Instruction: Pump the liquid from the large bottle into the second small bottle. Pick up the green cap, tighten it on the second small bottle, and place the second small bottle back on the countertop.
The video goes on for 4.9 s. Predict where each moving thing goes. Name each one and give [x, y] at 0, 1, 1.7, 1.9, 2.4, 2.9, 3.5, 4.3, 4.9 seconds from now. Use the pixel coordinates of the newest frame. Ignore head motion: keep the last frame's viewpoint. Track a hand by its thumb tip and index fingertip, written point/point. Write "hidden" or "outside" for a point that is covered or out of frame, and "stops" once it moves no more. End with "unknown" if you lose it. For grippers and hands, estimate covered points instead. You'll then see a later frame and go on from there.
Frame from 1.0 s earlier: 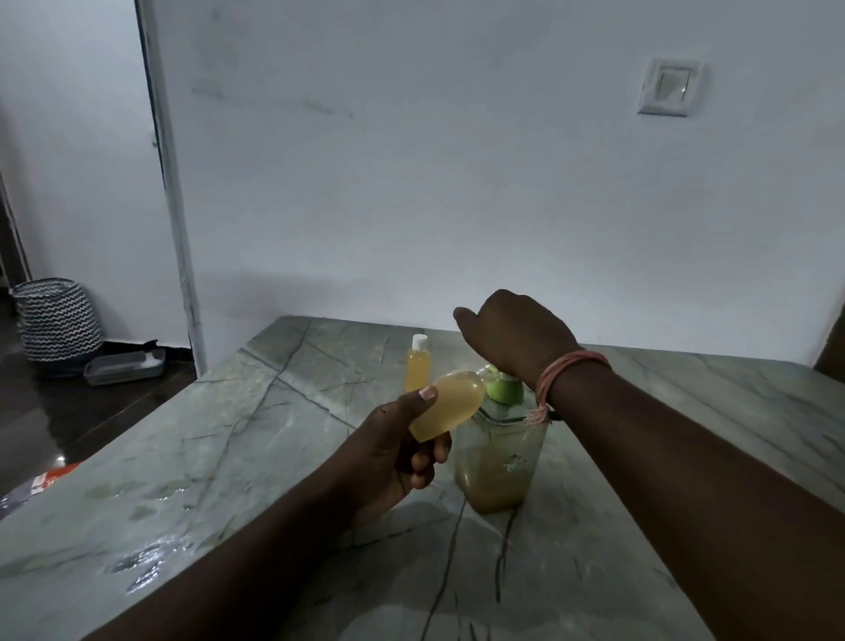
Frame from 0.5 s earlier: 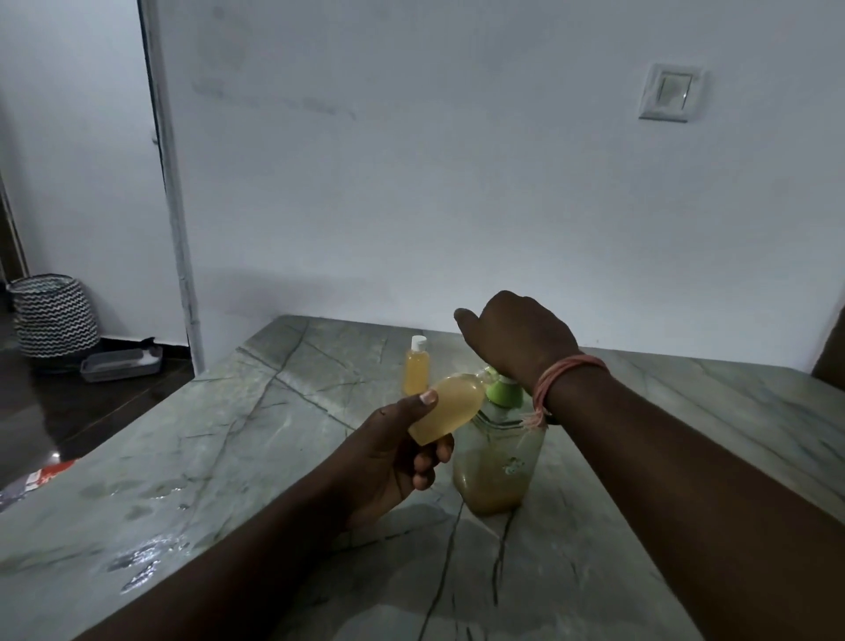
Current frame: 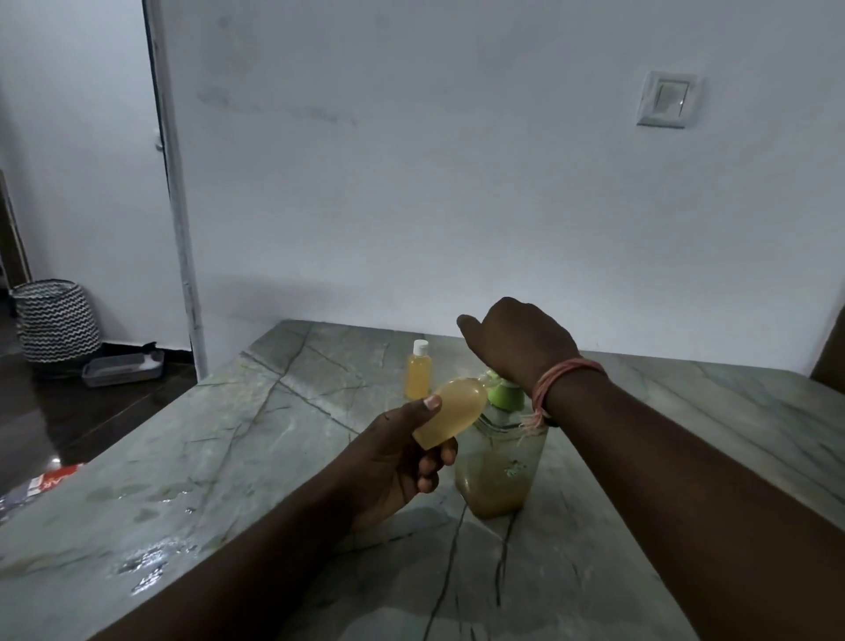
small oval bottle of yellow liquid: [450, 411] [362, 363] [354, 361] [356, 363] [364, 367] [383, 371] [383, 372] [374, 370] [382, 372]
green bottle cap: hidden [391, 426] [400, 394] [403, 385] [410, 360] [389, 320] [384, 335] [370, 326] [362, 329]
large clear bottle with green pump: [500, 459] [524, 471] stops
left hand: [438, 406]/[461, 409] [348, 374]/[368, 360] [343, 369]/[364, 357] [343, 371]/[364, 357] [347, 376]/[369, 364] [365, 377]/[381, 365] [368, 372]/[386, 364] [355, 370]/[383, 371] [365, 369]/[382, 363]
right hand: [469, 313]/[491, 341] [393, 313]/[402, 336] [386, 438]/[382, 416] [387, 423]/[381, 409] [405, 359]/[399, 336] [401, 318]/[377, 309] [354, 307]/[410, 349] [364, 328]/[366, 326] [395, 330]/[407, 345]

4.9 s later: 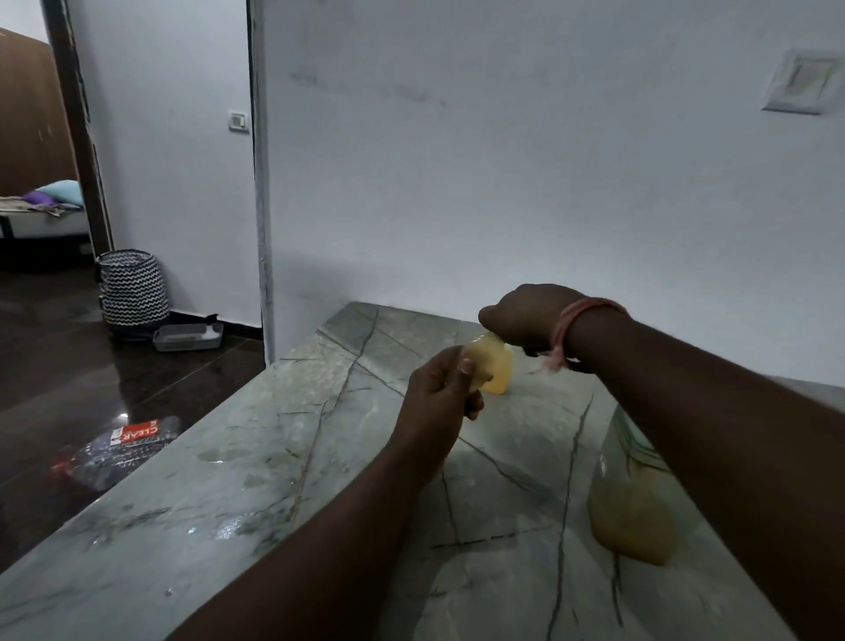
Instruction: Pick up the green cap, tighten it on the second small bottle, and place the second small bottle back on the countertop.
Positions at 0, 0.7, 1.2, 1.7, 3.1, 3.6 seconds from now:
small oval bottle of yellow liquid: [483, 361] [449, 355] [460, 370] [459, 362] stops
green bottle cap: [467, 315] [455, 319] [465, 342] [463, 331] stops
large clear bottle with green pump: [643, 486] [643, 486] [643, 486] [643, 486] [643, 486] [596, 370]
left hand: [467, 356]/[483, 352] [442, 368]/[458, 353] [420, 383]/[416, 345] [433, 386]/[429, 356] [656, 469]/[598, 428] [599, 350]/[596, 343]
right hand: [502, 318]/[518, 335] [430, 356]/[443, 360] [449, 366]/[467, 364] [449, 374]/[470, 356] [751, 473]/[716, 454] [632, 332]/[599, 341]

